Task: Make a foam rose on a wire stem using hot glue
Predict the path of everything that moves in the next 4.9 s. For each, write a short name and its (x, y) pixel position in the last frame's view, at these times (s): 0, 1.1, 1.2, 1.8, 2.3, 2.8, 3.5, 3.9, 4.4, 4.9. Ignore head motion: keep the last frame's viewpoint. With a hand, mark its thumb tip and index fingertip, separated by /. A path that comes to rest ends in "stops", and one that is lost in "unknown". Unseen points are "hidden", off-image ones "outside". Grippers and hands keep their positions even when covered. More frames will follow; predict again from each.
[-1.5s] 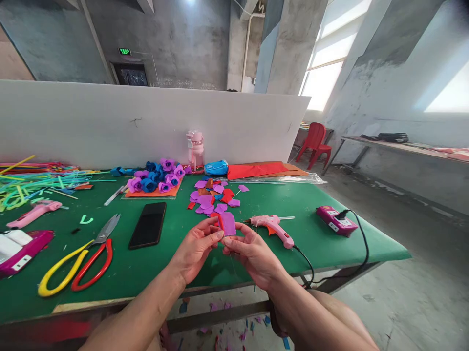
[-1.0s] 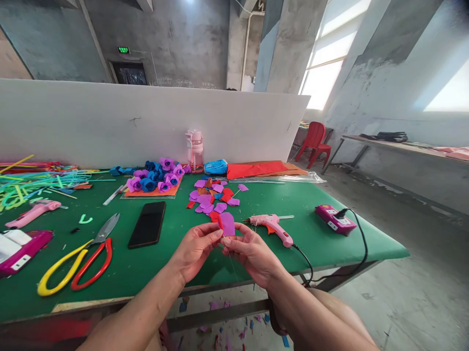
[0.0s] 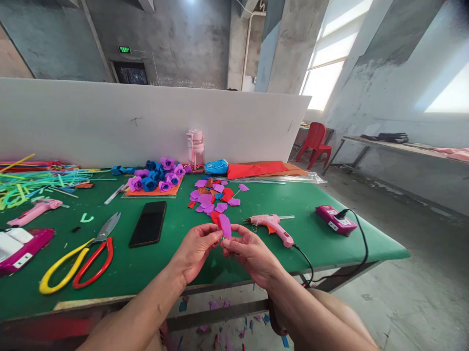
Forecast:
wire stem with purple foam bud: (224, 226) (222, 225) (222, 225) (224, 222) (221, 222) (221, 221) (219, 220) (215, 220) (215, 222) (220, 224)
left hand: (226, 233)/(226, 233) (226, 230)/(224, 232) (226, 230)/(224, 232) (225, 230)/(225, 232) (226, 229)/(223, 235) (219, 223)/(222, 234) (225, 229)/(221, 235) (224, 231)/(216, 235) (226, 232)/(212, 239) (227, 233)/(226, 234)
right hand: (224, 241)/(224, 230) (225, 241)/(225, 231) (225, 242)/(225, 230) (226, 239)/(227, 229) (224, 241)/(223, 232) (223, 241)/(223, 231) (222, 244)/(221, 232) (222, 247)/(220, 234) (215, 249)/(217, 250) (220, 244)/(221, 244)

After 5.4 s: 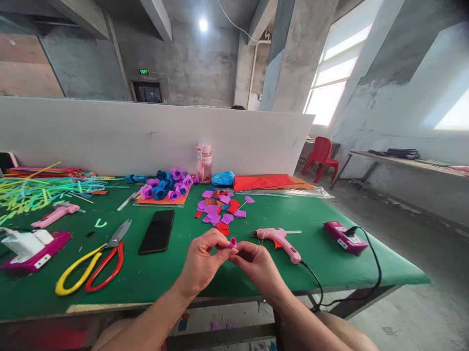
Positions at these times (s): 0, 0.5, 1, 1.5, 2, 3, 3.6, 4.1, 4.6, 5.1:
wire stem with purple foam bud: (233, 243) (232, 247) (229, 229) (220, 229) (224, 228) (224, 218) (197, 204) (212, 193) (211, 185) hidden
left hand: (237, 251)/(234, 252) (240, 254)/(231, 258) (232, 242)/(234, 242) (230, 242)/(224, 246) (226, 238)/(228, 238) (230, 236)/(231, 246) (205, 220)/(203, 224) (208, 206)/(208, 207) (208, 202)/(207, 202) (195, 191)/(195, 191)
right hand: (227, 255)/(228, 257) (228, 258)/(226, 259) (228, 260)/(229, 263) (226, 264)/(227, 267) (230, 259)/(230, 263) (233, 249)/(227, 252) (229, 254)/(229, 262) (276, 214)/(273, 225) (281, 217)/(275, 228) (282, 219)/(276, 230)

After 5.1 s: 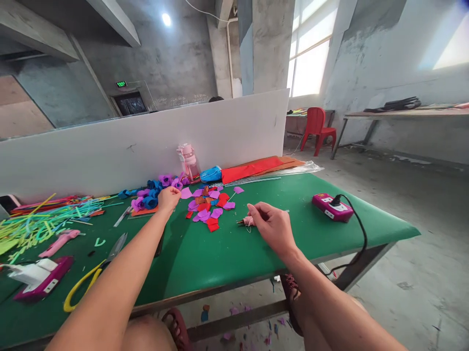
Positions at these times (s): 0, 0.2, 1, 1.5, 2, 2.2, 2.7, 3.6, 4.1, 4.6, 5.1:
left hand: (180, 195)/(181, 195) (178, 194)/(178, 190) (200, 189)/(201, 190) (223, 192)/(224, 193) (229, 201)/(229, 204) (225, 195)/(224, 199) (231, 209)/(231, 206) (206, 217)/(206, 218) (208, 223)/(206, 221) (209, 227)/(207, 224) (209, 229)/(208, 222)
right hand: (250, 207)/(249, 218) (246, 209)/(247, 223) (208, 245)/(218, 259) (213, 251)/(223, 263) (214, 251)/(224, 261) (212, 252)/(223, 262) (211, 254)/(221, 262) (243, 217)/(249, 231) (232, 219)/(236, 232) (215, 234)/(224, 248) (210, 243)/(221, 255)

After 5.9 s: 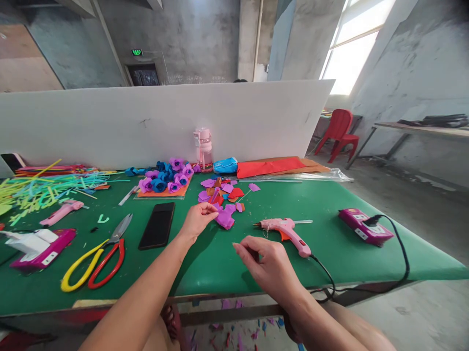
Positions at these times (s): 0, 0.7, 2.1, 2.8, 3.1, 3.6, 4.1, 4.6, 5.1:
wire stem with purple foam bud: hidden hidden hidden hidden (195, 192) hidden hidden hidden (238, 226)
purple foam petal: (225, 220) (225, 220) (223, 218) (223, 219) (224, 219) (221, 233) (220, 253) stops
pink hot glue gun: (285, 229) (285, 229) (285, 229) (285, 229) (285, 229) (285, 229) (284, 228) (282, 228) (284, 254)
left hand: (219, 213)/(217, 213) (213, 206)/(216, 205) (215, 211)/(216, 213) (216, 214)/(216, 215) (205, 208)/(206, 209) (222, 227)/(223, 226) (221, 243)/(219, 246) (223, 246)/(222, 246) (220, 249)/(227, 240)
right hand: (238, 245)/(248, 264) (223, 260)/(229, 265) (229, 221)/(228, 221) (232, 224)/(232, 229) (233, 218)/(232, 222) (223, 235)/(225, 238) (296, 238)/(295, 238) (293, 241)/(296, 244) (289, 276)/(284, 281)

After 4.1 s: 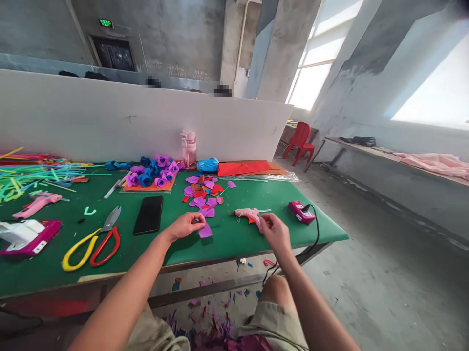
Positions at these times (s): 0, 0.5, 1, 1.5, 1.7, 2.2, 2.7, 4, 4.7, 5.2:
pink hot glue gun: (251, 215) (250, 216) (249, 231) (239, 233) (235, 233) (229, 234) stops
right hand: (257, 219)/(257, 220) (256, 222)/(258, 225) (250, 239)/(248, 244) (235, 245)/(234, 242) (231, 245)/(229, 238) (226, 247)/(226, 243) (225, 247)/(225, 240) (224, 247)/(224, 243) stops

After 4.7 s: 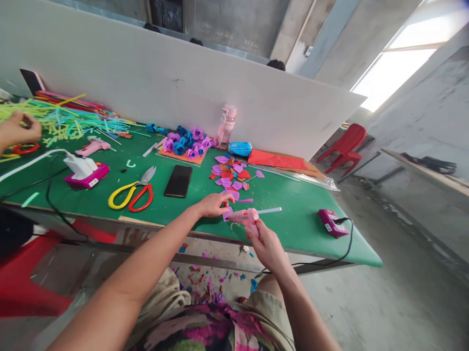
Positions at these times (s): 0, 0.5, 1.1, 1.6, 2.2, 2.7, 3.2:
pink hot glue gun: (248, 217) (250, 217) (252, 216) (255, 216) (260, 216) (250, 218) (255, 218)
right hand: (249, 229)/(247, 227) (251, 228)/(249, 227) (253, 226)/(251, 226) (255, 226)/(255, 229) (259, 225)/(259, 229) (251, 229)/(250, 230) (255, 228)/(255, 232)

